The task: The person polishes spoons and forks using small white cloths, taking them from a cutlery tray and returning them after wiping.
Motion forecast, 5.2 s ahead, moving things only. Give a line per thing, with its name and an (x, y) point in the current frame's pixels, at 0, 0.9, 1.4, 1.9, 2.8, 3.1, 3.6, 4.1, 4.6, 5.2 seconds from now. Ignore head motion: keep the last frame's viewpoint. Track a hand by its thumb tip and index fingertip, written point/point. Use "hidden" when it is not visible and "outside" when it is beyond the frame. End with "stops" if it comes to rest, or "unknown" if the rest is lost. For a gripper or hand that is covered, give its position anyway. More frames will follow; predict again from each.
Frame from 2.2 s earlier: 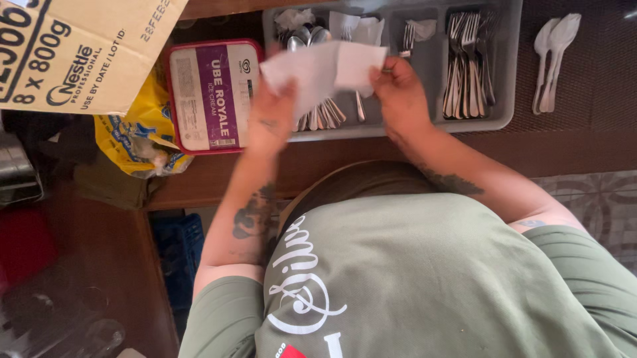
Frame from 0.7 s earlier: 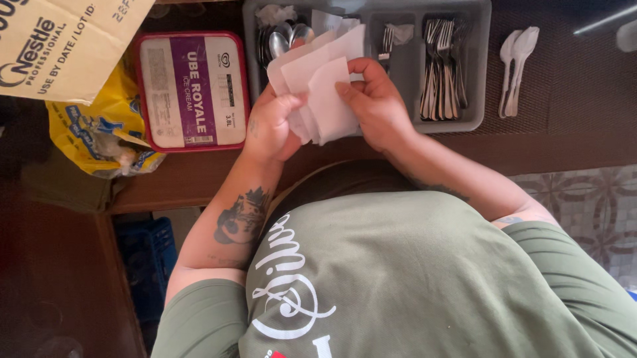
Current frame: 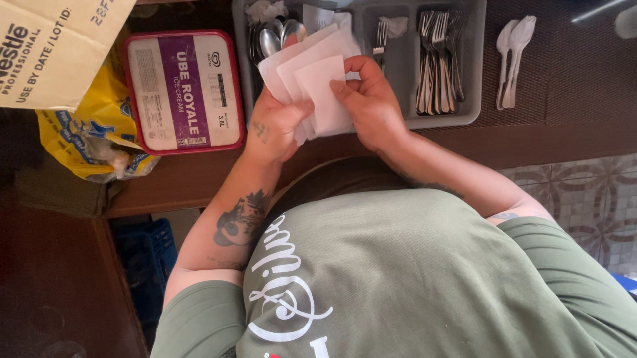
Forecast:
white paper napkins: (311, 82) (238, 80) (205, 129) (217, 119) (265, 107) (285, 99) (319, 76) (318, 97) (358, 95) (331, 102)
metal spoon: hidden hidden (301, 52) (367, 40) (464, 47) (464, 45) (334, 98) (333, 99) hidden hidden
metal fork: hidden hidden hidden hidden hidden (444, 45) (339, 104) (336, 108) (342, 123) (340, 129)
left hand: (307, 103)/(294, 42) (219, 94)/(219, 60) (174, 145)/(162, 110) (195, 132)/(197, 98) (250, 116)/(252, 89) (268, 107)/(267, 81) (288, 90)/(306, 73) (297, 76)/(321, 62) (338, 102)/(353, 48) (324, 104)/(331, 30)
right hand: (336, 82)/(339, 69) (364, 73)/(367, 66) (289, 75)/(311, 80) (360, 59)/(361, 47) (441, 71)/(454, 73) (439, 65)/(449, 64) (362, 133)/(348, 92) (358, 135)/(342, 98) (359, 113)/(391, 71) (370, 126)/(339, 106)

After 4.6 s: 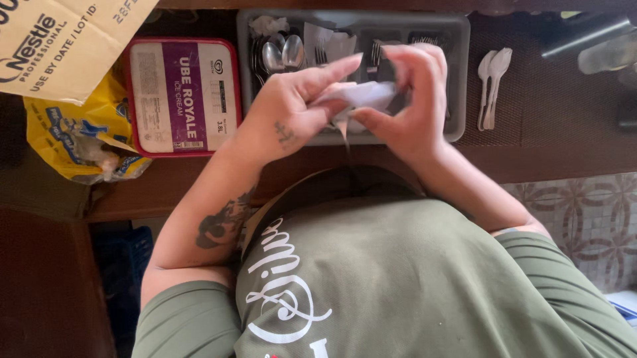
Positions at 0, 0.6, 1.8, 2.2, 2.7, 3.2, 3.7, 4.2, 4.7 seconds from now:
white paper napkins: (356, 99) (329, 105) (352, 124) (343, 122) (329, 117) (306, 100) (296, 80) (292, 87) (293, 79)
metal fork: (341, 124) (336, 132) hidden hidden (340, 139) (324, 115) (322, 97) stops
left hand: (338, 104)/(355, 55) (325, 106)/(336, 37) (347, 114)/(353, 114) (336, 129)/(342, 101) (330, 113)/(338, 115) (311, 99)/(317, 95) (298, 81)/(301, 59) (300, 87)/(307, 65) (312, 96)/(318, 86)
right hand: (356, 117)/(387, 79) (363, 132)/(336, 110) (351, 97)/(364, 93) (349, 111)/(350, 97) (339, 123)/(353, 121) (334, 152)/(330, 122) (348, 123)/(349, 141) (345, 117)/(347, 134) (358, 114)/(360, 136)

